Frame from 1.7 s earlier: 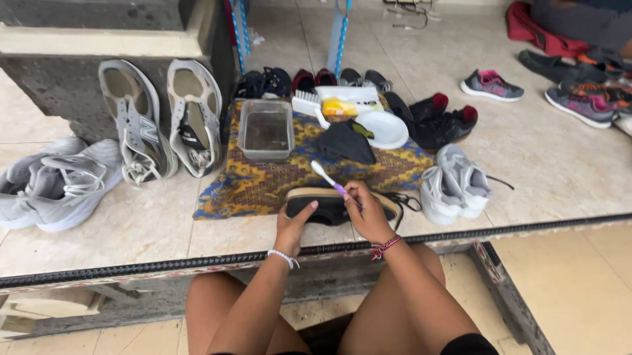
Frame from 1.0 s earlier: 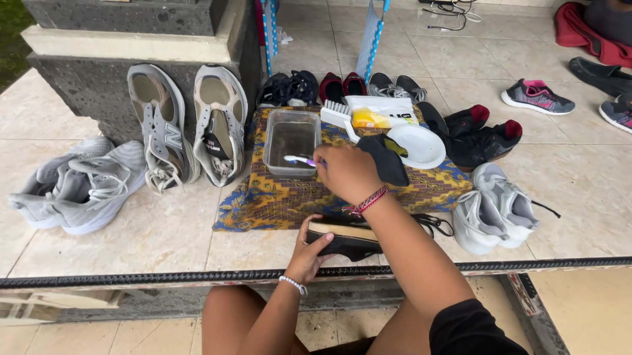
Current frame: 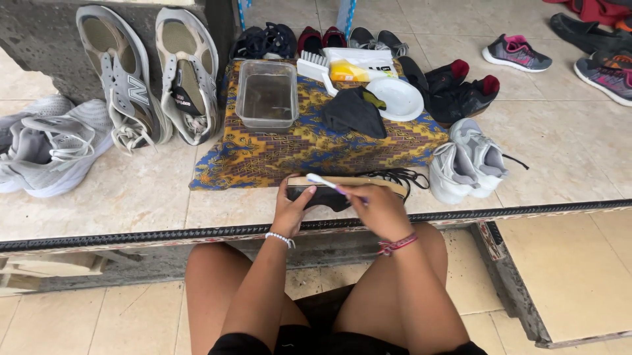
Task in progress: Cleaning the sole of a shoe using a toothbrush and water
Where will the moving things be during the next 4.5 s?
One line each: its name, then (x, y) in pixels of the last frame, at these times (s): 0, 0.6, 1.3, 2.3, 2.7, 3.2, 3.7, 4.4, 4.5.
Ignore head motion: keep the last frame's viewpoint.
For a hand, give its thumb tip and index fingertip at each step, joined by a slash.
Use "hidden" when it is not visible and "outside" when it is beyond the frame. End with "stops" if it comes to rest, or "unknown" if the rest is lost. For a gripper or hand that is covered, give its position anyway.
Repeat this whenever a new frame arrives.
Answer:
purple and white toothbrush: (337, 188) (358, 199) (355, 204) (391, 199) (362, 198) (348, 202) (363, 193) (378, 195) (351, 202)
left hand: (317, 186)/(300, 174) (305, 179)/(294, 182) (309, 182)/(304, 186) (319, 180)/(299, 181) (323, 183)/(305, 180) (319, 179)/(302, 178) stops
right hand: (351, 197)/(337, 192) (365, 217)/(361, 191) (354, 223)/(357, 196) (384, 214)/(403, 189) (363, 217)/(370, 186) (349, 217)/(348, 193) (364, 211)/(359, 175) (373, 208)/(383, 186) (348, 223)/(360, 189)

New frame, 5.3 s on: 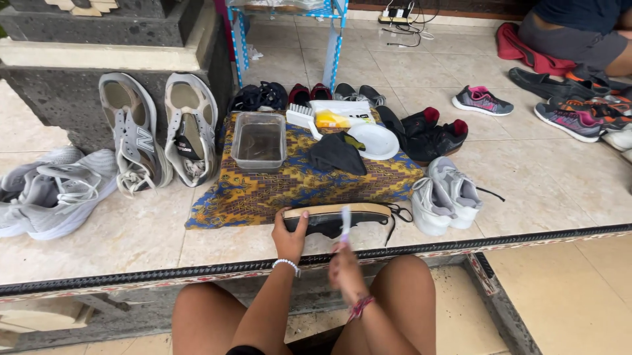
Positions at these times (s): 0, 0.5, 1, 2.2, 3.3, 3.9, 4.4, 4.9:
purple and white toothbrush: (345, 232) (324, 239) (364, 225) (370, 225) (342, 222) (321, 182) (278, 149) (265, 145)
black sneaker with green sole: (336, 219) (337, 217) (337, 220) (338, 219) (336, 216) (335, 214) (328, 213) (324, 210)
left hand: (304, 212)/(292, 208) (306, 213)/(293, 207) (307, 214)/(293, 209) (309, 213)/(293, 208) (308, 212)/(292, 207) (315, 228)/(289, 204) (309, 235)/(298, 199) (309, 228)/(297, 198)
right hand: (342, 242)/(330, 252) (323, 252)/(316, 266) (359, 231)/(349, 245) (365, 232)/(358, 250) (342, 244)/(334, 247) (330, 193)/(323, 188) (293, 158)/(287, 147) (279, 149)/(276, 148)

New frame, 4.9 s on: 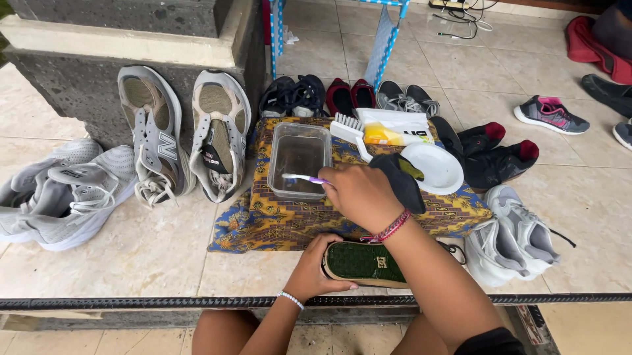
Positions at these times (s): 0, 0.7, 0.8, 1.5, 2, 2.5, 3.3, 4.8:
purple and white toothbrush: (312, 179) (362, 293) (365, 293) (367, 296) (375, 302) (409, 292) (386, 296) (366, 295)
black sneaker with green sole: (375, 264) (388, 271) (390, 277) (395, 282) stops
left hand: (356, 286)/(342, 242) (358, 295)/(345, 247) (361, 299)/(348, 253) (366, 305)/(347, 262) (365, 312)/(351, 265) (367, 314)/(349, 265) (367, 312)/(353, 264) (360, 309)/(345, 264)
right hand: (329, 187)/(325, 183) (378, 315)/(364, 295) (378, 318)/(364, 293) (372, 317)/(364, 282) (377, 323)/(369, 296) (412, 312)/(416, 282) (389, 314)/(388, 284) (369, 309)/(365, 282)

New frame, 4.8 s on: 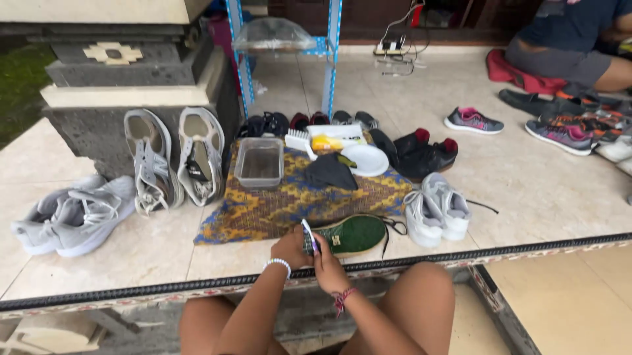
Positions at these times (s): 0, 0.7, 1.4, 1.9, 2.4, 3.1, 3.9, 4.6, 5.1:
purple and white toothbrush: (313, 243) (306, 256) (313, 241) (323, 242) (320, 243) (311, 245) (342, 238) (335, 242) (362, 235)
right hand: (316, 252)/(312, 234) (309, 267)/(304, 247) (315, 253)/(314, 236) (324, 252)/(322, 233) (323, 256)/(318, 236) (313, 257)/(310, 239) (344, 248)/(343, 231) (337, 254)/(334, 241) (362, 246)/(362, 228)

